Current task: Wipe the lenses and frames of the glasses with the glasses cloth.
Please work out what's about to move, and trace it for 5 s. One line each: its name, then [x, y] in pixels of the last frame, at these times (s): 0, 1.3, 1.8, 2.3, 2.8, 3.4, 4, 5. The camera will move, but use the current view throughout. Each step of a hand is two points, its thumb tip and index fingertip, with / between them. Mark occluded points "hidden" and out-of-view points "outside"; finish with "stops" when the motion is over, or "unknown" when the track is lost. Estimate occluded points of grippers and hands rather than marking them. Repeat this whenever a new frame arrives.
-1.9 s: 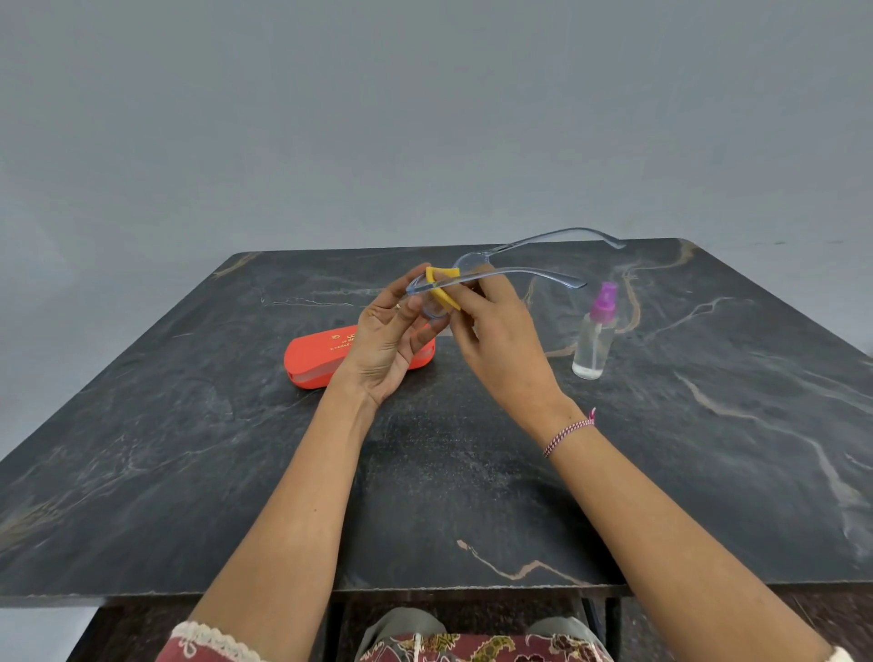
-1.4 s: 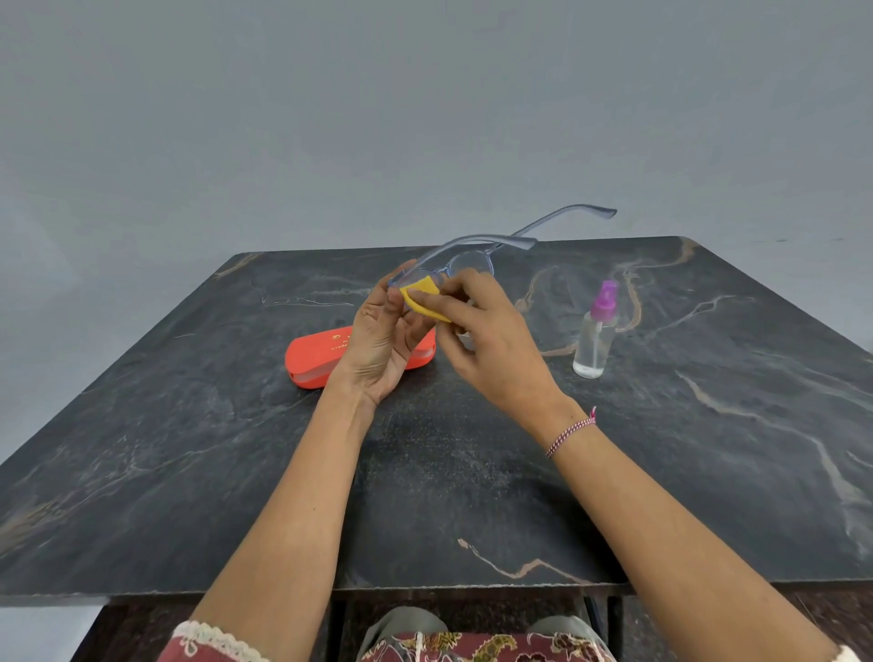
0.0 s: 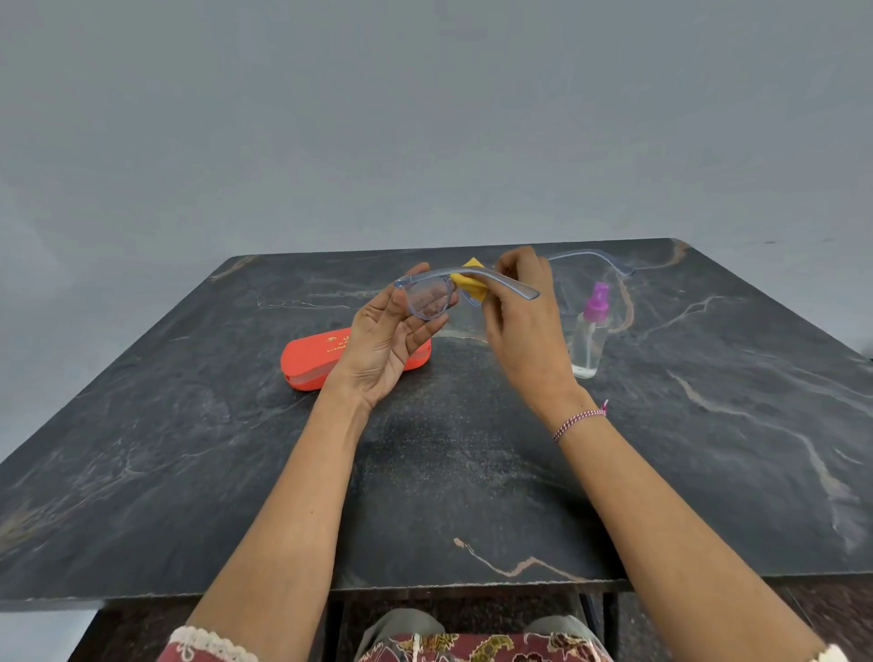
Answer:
blue-framed glasses: [456, 284] [443, 282] [438, 279] [423, 288] [412, 288] [395, 284] [408, 291] [411, 308]
yellow glasses cloth: [471, 277] [461, 279] [463, 283] [454, 297] [457, 281] [435, 299] [432, 284] [420, 283]
left hand: [409, 283]/[433, 266] [390, 276]/[417, 271] [422, 285]/[436, 283] [437, 291]/[453, 280] [426, 289]/[440, 273] [404, 284]/[421, 264] [422, 291]/[439, 271] [427, 298]/[439, 275]
right hand: [493, 287]/[473, 265] [468, 288]/[466, 271] [467, 290]/[469, 274] [450, 299]/[452, 287] [469, 280]/[467, 257] [444, 308]/[428, 290] [450, 309]/[429, 274] [443, 305]/[418, 280]

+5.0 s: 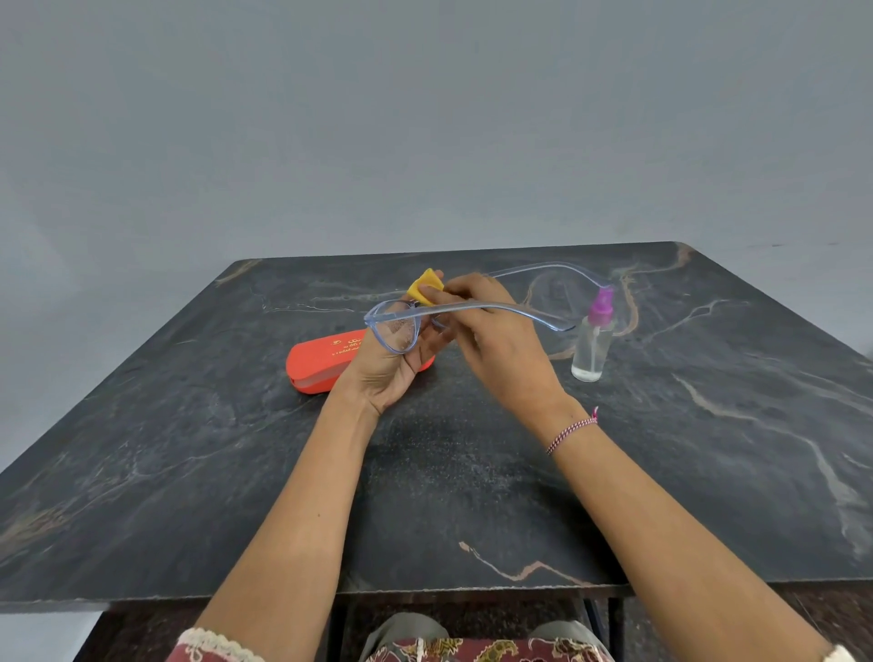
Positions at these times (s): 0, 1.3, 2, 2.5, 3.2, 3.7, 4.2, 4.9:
blue-framed glasses: [416, 311] [419, 299] [393, 284] [387, 283] [413, 289] [433, 297] [431, 298] [425, 297]
yellow glasses cloth: [426, 287] [438, 294] [425, 300] [419, 293] [453, 292] [453, 286] [449, 285] [447, 291]
left hand: [433, 301]/[445, 279] [437, 298]/[445, 283] [407, 284]/[420, 270] [397, 284]/[415, 270] [427, 289]/[440, 275] [452, 302]/[457, 295] [448, 306]/[452, 295] [445, 300]/[448, 286]
right hand: [448, 308]/[423, 284] [456, 307]/[438, 287] [447, 314]/[422, 293] [444, 318]/[420, 283] [467, 306]/[452, 285] [469, 305]/[461, 282] [464, 302]/[457, 281] [464, 306]/[455, 287]

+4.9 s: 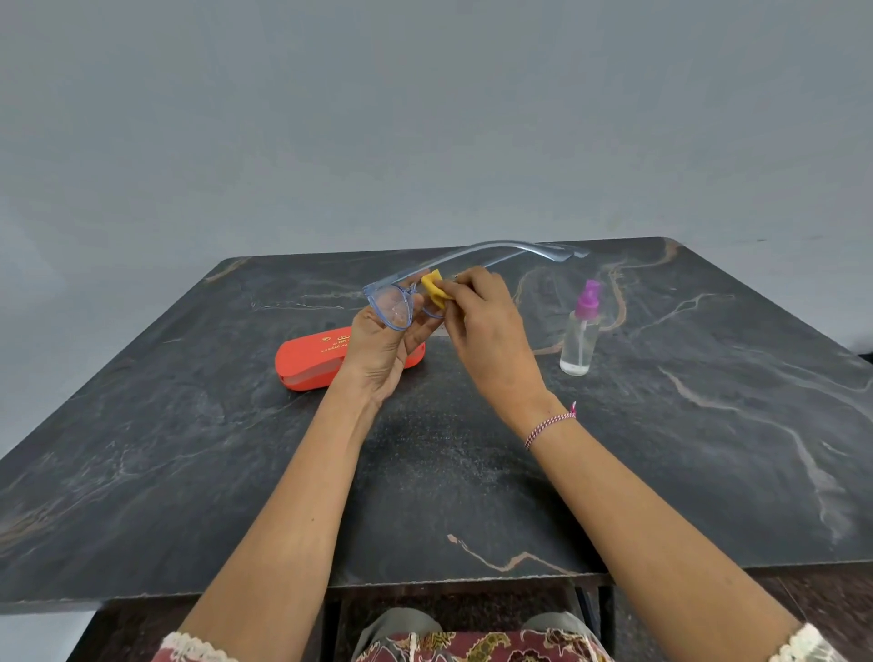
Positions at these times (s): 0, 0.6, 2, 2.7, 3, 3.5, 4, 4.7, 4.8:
blue-framed glasses: [412, 292] [389, 283] [442, 280] [444, 280] [438, 287] [439, 287] [444, 277] [435, 260] [440, 259]
yellow glasses cloth: [435, 287] [429, 294] [488, 260] [490, 265] [483, 275] [483, 279] [464, 233] [424, 249] [426, 250]
left hand: [431, 295]/[436, 281] [402, 283]/[416, 270] [381, 242]/[410, 227] [385, 256]/[415, 222] [388, 258]/[405, 209] [388, 259]/[409, 218] [407, 254]/[418, 216] [403, 236]/[437, 215] [402, 233]/[440, 220]
right hand: [452, 301]/[443, 282] [437, 300]/[429, 282] [500, 265]/[492, 273] [495, 261]/[486, 261] [483, 271]/[472, 272] [484, 274]/[475, 276] [465, 233]/[458, 199] [446, 280]/[424, 240] [443, 281]/[424, 242]

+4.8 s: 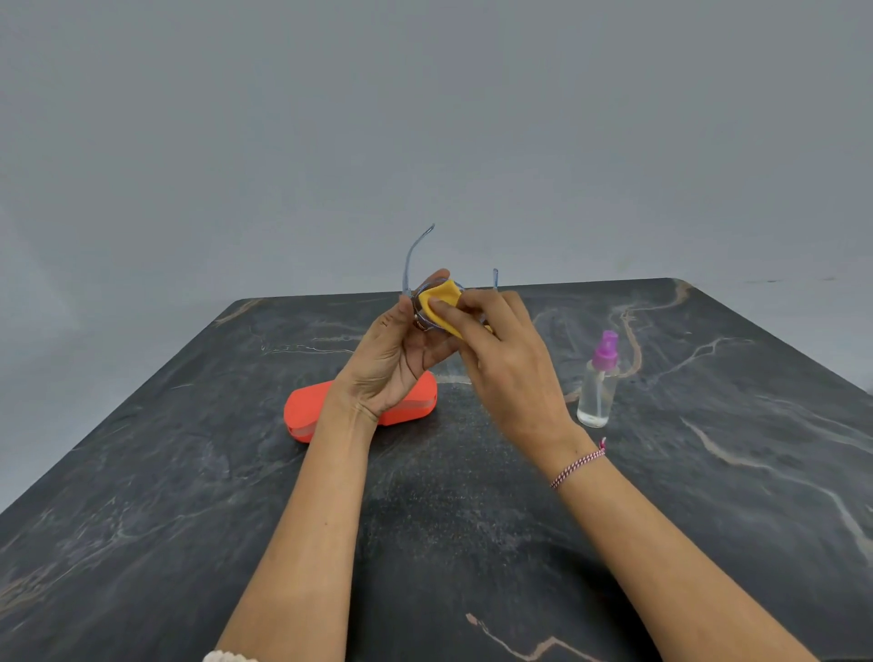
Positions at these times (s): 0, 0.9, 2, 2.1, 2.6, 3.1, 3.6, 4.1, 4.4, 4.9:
blue-framed glasses: [456, 314] [457, 333] [453, 338] [451, 336] [458, 317] [454, 333] [466, 323] [465, 319] [459, 310] [459, 310]
yellow glasses cloth: [441, 303] [443, 301] [437, 302] [436, 302] [436, 300] [447, 296] [471, 287] [471, 292] [438, 309] [433, 304]
left hand: [418, 289]/[455, 274] [428, 313]/[453, 281] [426, 313]/[457, 287] [425, 310]/[454, 281] [430, 300]/[456, 273] [439, 312]/[462, 285] [438, 303]/[460, 274] [435, 298]/[457, 272] [417, 290]/[443, 267] [417, 291]/[442, 268]
right hand: [458, 333]/[439, 296] [468, 321]/[444, 298] [461, 328]/[435, 298] [455, 329]/[432, 298] [455, 325]/[435, 289] [469, 322]/[442, 292] [480, 312]/[471, 274] [486, 312]/[471, 277] [459, 328]/[439, 298] [456, 331]/[432, 297]

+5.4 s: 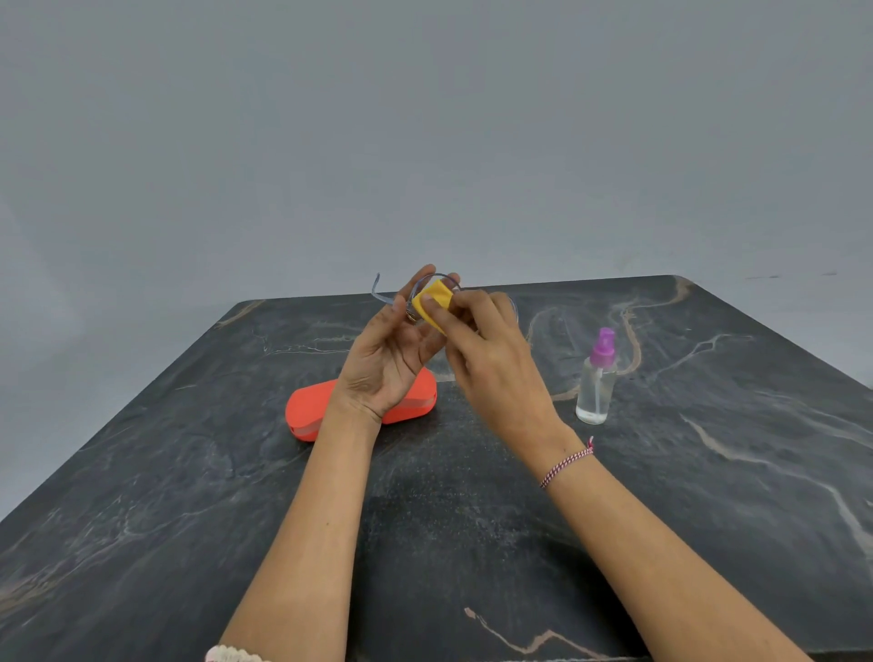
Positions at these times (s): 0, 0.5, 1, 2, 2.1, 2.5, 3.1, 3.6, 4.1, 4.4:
blue-framed glasses: [457, 310] [457, 308] [437, 299] [453, 312] [455, 321] [445, 309] [453, 312] [440, 320] [448, 298] [445, 295]
yellow glasses cloth: [434, 299] [428, 300] [439, 302] [433, 292] [449, 286] [446, 298] [480, 280] [491, 296] stops
left hand: [415, 293]/[443, 269] [418, 296]/[444, 273] [390, 285]/[414, 259] [426, 297]/[454, 277] [430, 297]/[456, 277] [405, 290]/[430, 264] [396, 290]/[422, 265] [376, 280]/[415, 264] [454, 306]/[470, 298] [444, 302]/[456, 292]
right hand: [454, 325]/[431, 292] [453, 328]/[426, 289] [469, 327]/[439, 295] [456, 319]/[428, 285] [472, 312]/[446, 275] [475, 323]/[448, 290] [504, 303]/[478, 264] [483, 301]/[477, 280] [494, 293]/[495, 273] [490, 299]/[490, 279]

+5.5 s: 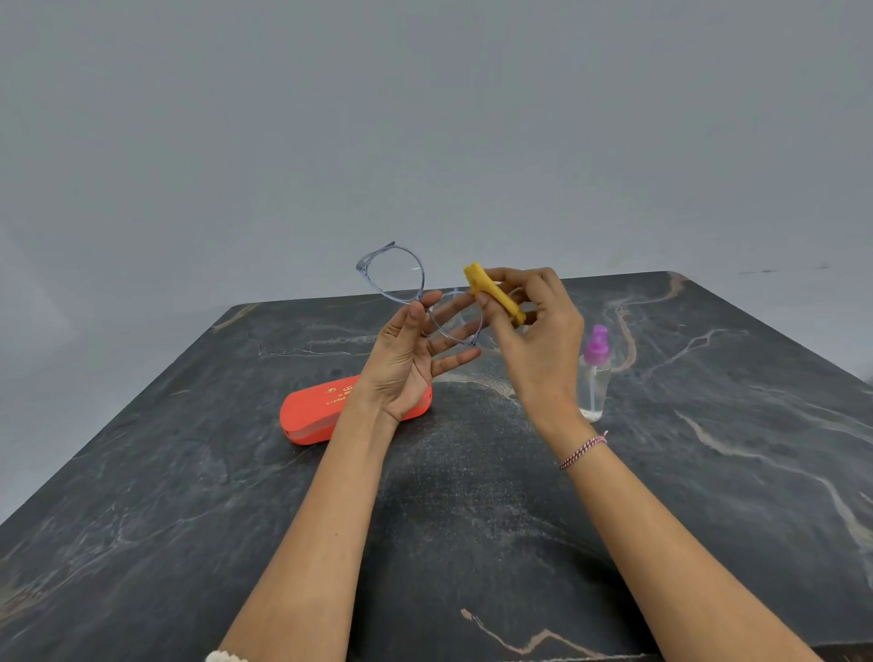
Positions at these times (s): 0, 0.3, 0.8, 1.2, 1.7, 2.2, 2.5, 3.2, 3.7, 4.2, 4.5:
blue-framed glasses: [424, 303] [412, 303] [414, 306] [394, 309] [388, 311] [392, 309] [377, 303] [407, 288] [413, 287] [426, 290] [424, 293]
yellow glasses cloth: [488, 289] [465, 303] [454, 300] [440, 315] [436, 315] [429, 313] [441, 322] [433, 318] [457, 298] [469, 279] [448, 281]
left hand: [436, 305]/[454, 296] [425, 308]/[441, 293] [425, 305]/[456, 287] [403, 309]/[437, 287] [397, 311]/[431, 283] [405, 307]/[434, 281] [385, 303]/[417, 275] [409, 285]/[443, 280] [412, 289]/[427, 283] [431, 298]/[430, 293] [432, 301]/[433, 301]
right hand: [482, 293]/[488, 272] [466, 313]/[463, 289] [461, 317]/[451, 287] [452, 327]/[438, 306] [454, 329]/[434, 306] [448, 329]/[427, 307] [457, 330]/[438, 318] [454, 329]/[432, 313] [479, 318]/[462, 291] [492, 304]/[474, 271] [472, 305]/[453, 271]

